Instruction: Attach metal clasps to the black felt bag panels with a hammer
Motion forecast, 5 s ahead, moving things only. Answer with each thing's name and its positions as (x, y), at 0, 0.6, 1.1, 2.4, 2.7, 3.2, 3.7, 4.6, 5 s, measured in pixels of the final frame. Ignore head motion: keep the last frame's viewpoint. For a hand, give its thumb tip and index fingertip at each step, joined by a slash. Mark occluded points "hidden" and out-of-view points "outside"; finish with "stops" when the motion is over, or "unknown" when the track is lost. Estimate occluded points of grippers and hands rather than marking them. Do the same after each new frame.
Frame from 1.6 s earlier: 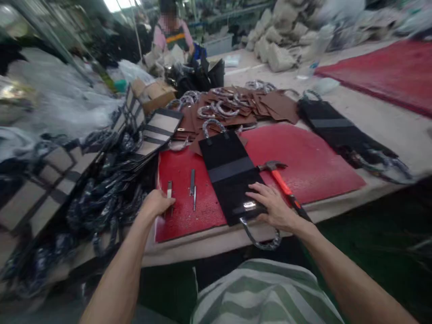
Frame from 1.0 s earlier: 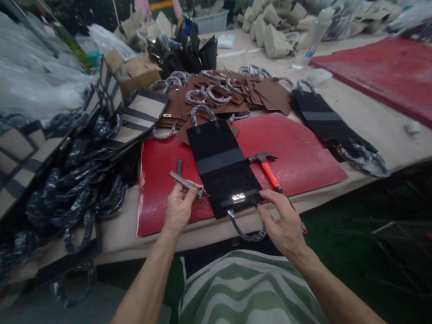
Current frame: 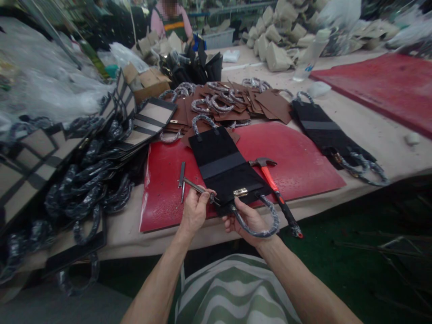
orange and black claw hammer: (275, 190) (275, 190) (275, 190) (275, 190) (275, 190) (275, 190) (275, 190) (279, 190) (284, 195)
silver two-prong punch: (199, 189) (194, 191) (193, 190) (195, 191) (194, 193) (197, 195) (203, 186) (216, 190) (217, 190)
left hand: (208, 191)/(209, 191) (203, 192)/(203, 192) (201, 191)/(200, 192) (206, 192)/(205, 192) (204, 193)/(203, 192) (207, 199)/(208, 194) (210, 191)/(211, 187) (219, 197)/(221, 194) (219, 197)/(221, 195)
right hand: (233, 200)/(226, 212) (226, 208)/(221, 209) (222, 204)/(219, 201) (220, 213)/(225, 219) (223, 216)/(224, 222) (221, 215)/(223, 222) (225, 200)/(219, 203) (278, 200)/(284, 197) (276, 181)/(278, 188)

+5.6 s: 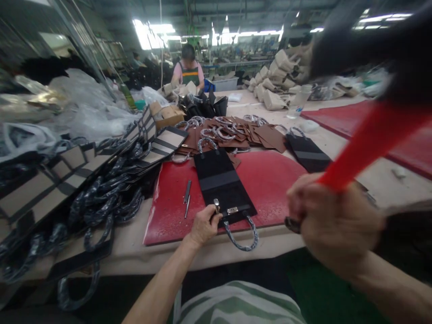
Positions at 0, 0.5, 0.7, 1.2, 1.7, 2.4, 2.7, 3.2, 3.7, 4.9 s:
black felt bag panel with handles: (220, 184) (220, 184) (220, 184) (222, 184) (228, 188) (229, 186) (227, 185) (223, 185) stops
silver two-prong punch: (217, 207) (216, 207) (214, 208) (206, 206) (200, 204) (229, 193) stops
left hand: (218, 214)/(221, 213) (219, 215)/(221, 211) (219, 215)/(220, 210) (214, 210)/(216, 208) (208, 207)/(209, 206) (237, 195)/(238, 198) (234, 196)/(235, 198) (236, 194)/(237, 196) (236, 193)/(238, 196) (237, 199)/(238, 198)

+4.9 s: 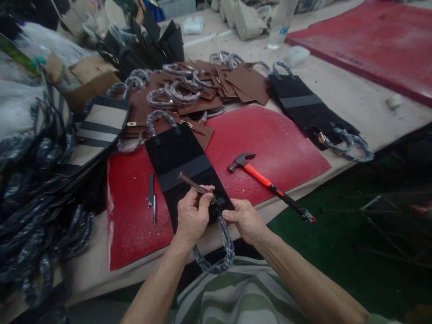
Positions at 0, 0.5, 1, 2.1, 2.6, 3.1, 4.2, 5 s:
orange and black claw hammer: (271, 185) (271, 185) (271, 185) (351, 195) (283, 193) (267, 185) stops
silver two-prong punch: (198, 187) (206, 189) (216, 196) (220, 194) (220, 194) (217, 196) (129, 207) (129, 207)
left hand: (209, 192)/(211, 189) (214, 196)/(217, 191) (221, 202)/(222, 197) (222, 203)/(225, 200) (222, 203)/(225, 199) (220, 202)/(223, 199) (162, 217)/(162, 209) (178, 236)/(190, 227)
right hand: (221, 214)/(220, 213) (223, 215)/(222, 213) (253, 206)/(250, 205) (341, 229)/(353, 243) (276, 197)/(283, 208) (224, 210)/(221, 193) (219, 199)/(215, 195) (224, 206)/(214, 209)

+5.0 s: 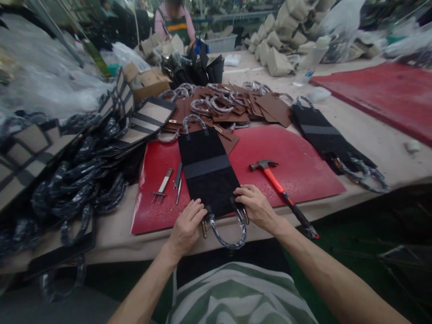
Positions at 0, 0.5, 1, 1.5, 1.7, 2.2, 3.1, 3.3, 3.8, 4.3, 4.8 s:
dark flat metal chisel: (178, 176) (178, 176) (178, 176) (178, 176) (178, 176) (179, 174) (194, 190) (201, 194) (203, 198) (203, 200) (205, 198)
left hand: (198, 217)/(210, 211) (198, 219)/(209, 207) (152, 182)/(152, 181) (178, 175)/(173, 177) (181, 174)/(177, 177) (177, 182)/(175, 182) (209, 195)/(204, 190) (214, 197)/(210, 192) (214, 199)/(210, 196) (215, 201)/(212, 199) (215, 201)/(215, 197)
right hand: (242, 201)/(233, 202) (234, 207)/(231, 199) (231, 206)/(229, 193) stops

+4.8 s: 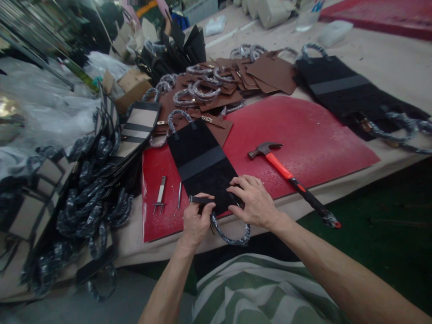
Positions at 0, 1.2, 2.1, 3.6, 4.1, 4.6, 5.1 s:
orange and black claw hammer: (292, 179) (288, 188) hidden (270, 181) stops
dark flat metal chisel: (202, 200) (210, 201) (210, 200) (208, 210) (205, 200) (211, 199) (211, 197)
left hand: (212, 202)/(211, 198) (216, 202)/(217, 200) (216, 202)/(216, 201) (215, 207)/(214, 204) (214, 201)/(215, 198) (218, 200)/(219, 197) (220, 200)/(220, 197)
right hand: (231, 206)/(227, 191) (284, 188)/(287, 187) unknown

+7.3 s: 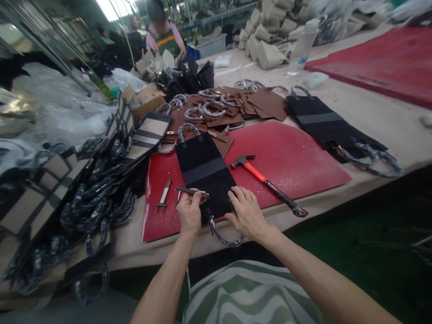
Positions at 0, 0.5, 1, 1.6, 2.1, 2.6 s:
dark flat metal chisel: (192, 192) (154, 198) (157, 195) (169, 194) (172, 190) (172, 190)
left hand: (201, 193)/(200, 192) (162, 203)/(161, 204) (166, 199)/(166, 201) (164, 196)/(165, 194) (166, 195)/(162, 198) (179, 195)/(175, 199)
right hand: (227, 214)/(228, 193) (245, 217)/(245, 200) (239, 216)/(239, 202) (226, 199)/(230, 191) (224, 198)/(226, 187) (224, 199)/(227, 188)

